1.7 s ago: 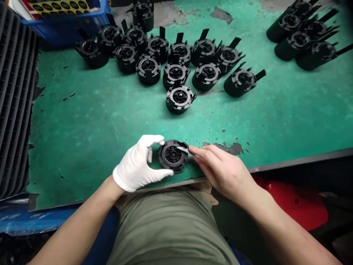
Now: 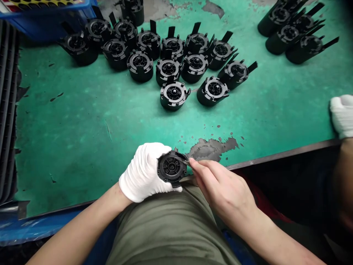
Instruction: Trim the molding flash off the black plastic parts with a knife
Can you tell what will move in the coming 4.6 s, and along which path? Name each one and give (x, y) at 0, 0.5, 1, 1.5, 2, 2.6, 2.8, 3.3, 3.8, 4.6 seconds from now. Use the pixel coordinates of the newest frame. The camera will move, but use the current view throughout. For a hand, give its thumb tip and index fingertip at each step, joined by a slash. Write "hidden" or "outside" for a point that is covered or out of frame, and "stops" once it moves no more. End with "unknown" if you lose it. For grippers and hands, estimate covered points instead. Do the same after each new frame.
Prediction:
black round plastic part: (172, 167) (172, 167) (172, 167) (172, 168) (170, 166) (168, 162) (167, 163) (156, 164) stops
metal trimming knife: (189, 163) (187, 162) (187, 162) (187, 162) (187, 163) (182, 153) (181, 153) (177, 154) (172, 160) (171, 160)
left hand: (185, 193)/(171, 153) (184, 193)/(170, 148) (184, 191)/(171, 148) (183, 188)/(169, 149) (175, 178)/(171, 147) (175, 180)/(170, 143) (175, 181)/(171, 143) (152, 162)/(165, 141) (149, 159)/(165, 146) (149, 159)/(165, 149)
right hand: (200, 174)/(192, 160) (202, 173)/(191, 160) (207, 169)/(191, 159) (208, 169)/(191, 159) (210, 171)/(196, 158) (197, 152)/(185, 149) (198, 152)/(185, 150) (195, 150)/(181, 148) (183, 159)/(174, 155) (181, 158)/(174, 156)

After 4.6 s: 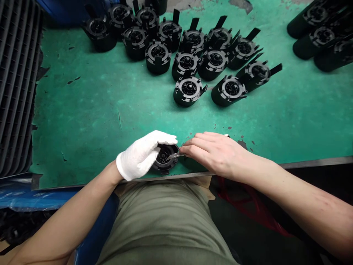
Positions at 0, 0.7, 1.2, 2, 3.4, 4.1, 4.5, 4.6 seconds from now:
black round plastic part: (165, 158) (166, 157) (160, 150) (161, 137) (168, 148) stops
metal trimming knife: (179, 155) (178, 156) (196, 146) (196, 142) (183, 139) stops
left hand: (158, 151)/(175, 142) (158, 151)/(174, 143) (155, 136)/(160, 120) (169, 152)/(157, 120) (166, 165)/(170, 127) (172, 167)/(172, 131) stops
right hand: (190, 154)/(182, 151) (190, 152)/(183, 152) (203, 150)/(194, 143) (196, 148)/(189, 139) (193, 143)/(184, 137) (194, 135)/(181, 135) (196, 138)/(184, 138) (196, 139)/(185, 139)

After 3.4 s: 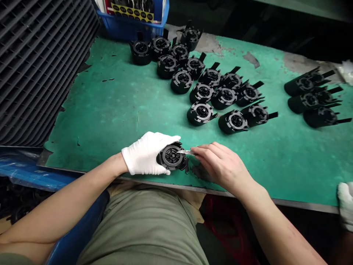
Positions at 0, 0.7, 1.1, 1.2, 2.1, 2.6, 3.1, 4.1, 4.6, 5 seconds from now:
black round plastic part: (173, 157) (174, 158) (174, 158) (174, 158) (175, 158) (174, 158) (177, 154) (173, 147) (176, 153) (177, 152)
metal trimming knife: (189, 152) (187, 151) (188, 153) (188, 154) (193, 162) (192, 160) (206, 161) (205, 158) (193, 150) (190, 148)
left hand: (168, 173)/(180, 139) (174, 175)/(181, 143) (173, 174)/(181, 143) (173, 174)/(180, 143) (174, 175)/(180, 141) (171, 176)/(181, 139) (181, 168)/(183, 133) (171, 164)/(177, 130) (174, 174)/(184, 135) (175, 173)/(185, 134)
right hand: (198, 157)/(191, 151) (199, 151)/(189, 148) (202, 154)/(191, 152) (201, 155)/(191, 152) (201, 167)/(196, 159) (199, 167)/(195, 160) (209, 168)/(205, 154) (206, 165)/(204, 151) (200, 153)/(194, 146) (199, 149)/(192, 144)

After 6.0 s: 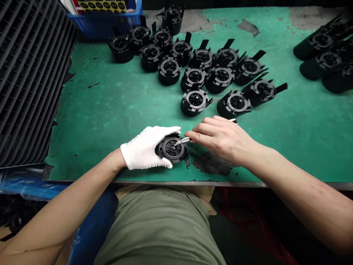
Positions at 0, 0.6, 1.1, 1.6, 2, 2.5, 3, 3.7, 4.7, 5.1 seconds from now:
metal trimming knife: (185, 140) (187, 142) (191, 149) (190, 150) (189, 151) (186, 149) (187, 153) (189, 159) (188, 153) (190, 150)
left hand: (175, 169)/(179, 129) (174, 169)/(179, 130) (174, 168)/(179, 128) (175, 170)/(180, 132) (175, 170)/(181, 132) (177, 169)/(181, 132) (183, 172)/(168, 146) (187, 169)/(171, 135) (183, 164)/(173, 133) (177, 161)/(174, 129)
right hand: (194, 138)/(187, 133) (198, 140)/(190, 137) (204, 147)/(193, 144) (202, 153)/(194, 144) (204, 156)/(191, 147) (204, 155)/(192, 147) unknown

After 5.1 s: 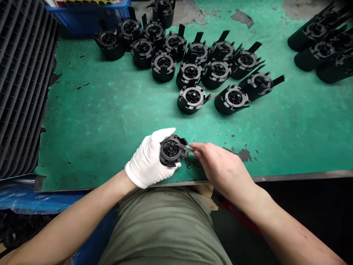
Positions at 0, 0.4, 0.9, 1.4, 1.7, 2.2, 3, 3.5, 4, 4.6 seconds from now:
left hand: (177, 162)/(172, 130) (176, 163)/(173, 131) (178, 163)/(173, 132) (178, 163)/(173, 132) (179, 163)/(174, 132) (178, 163)/(174, 132) (181, 166)/(173, 131) (181, 164)/(174, 131) (181, 164)/(174, 132) (167, 162)/(178, 132)

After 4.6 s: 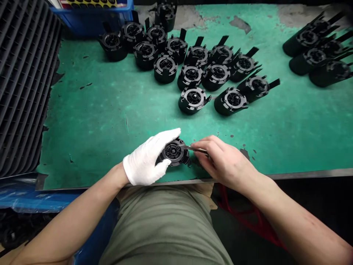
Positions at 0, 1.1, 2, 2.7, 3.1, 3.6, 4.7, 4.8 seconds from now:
black round plastic part: (174, 152) (174, 152) (174, 152) (174, 152) (173, 149) (172, 148) (170, 145) (171, 148)
metal trimming knife: (196, 149) (187, 154) (188, 153) (187, 153) (198, 150) (189, 145) (196, 157) (194, 161)
left hand: (169, 161)/(180, 132) (179, 169)/(183, 132) (182, 173)/(179, 134) (182, 175)/(179, 134) (183, 172)/(175, 132) (182, 170)/(172, 131) (184, 166)/(166, 129) (185, 169)/(168, 134)
right hand: (199, 153)/(195, 146) (202, 160)/(190, 153) (200, 161)/(193, 154) (201, 160)/(193, 153) (203, 158)/(198, 151) (202, 148)/(192, 143) (203, 163)/(197, 153) (198, 170)/(193, 160)

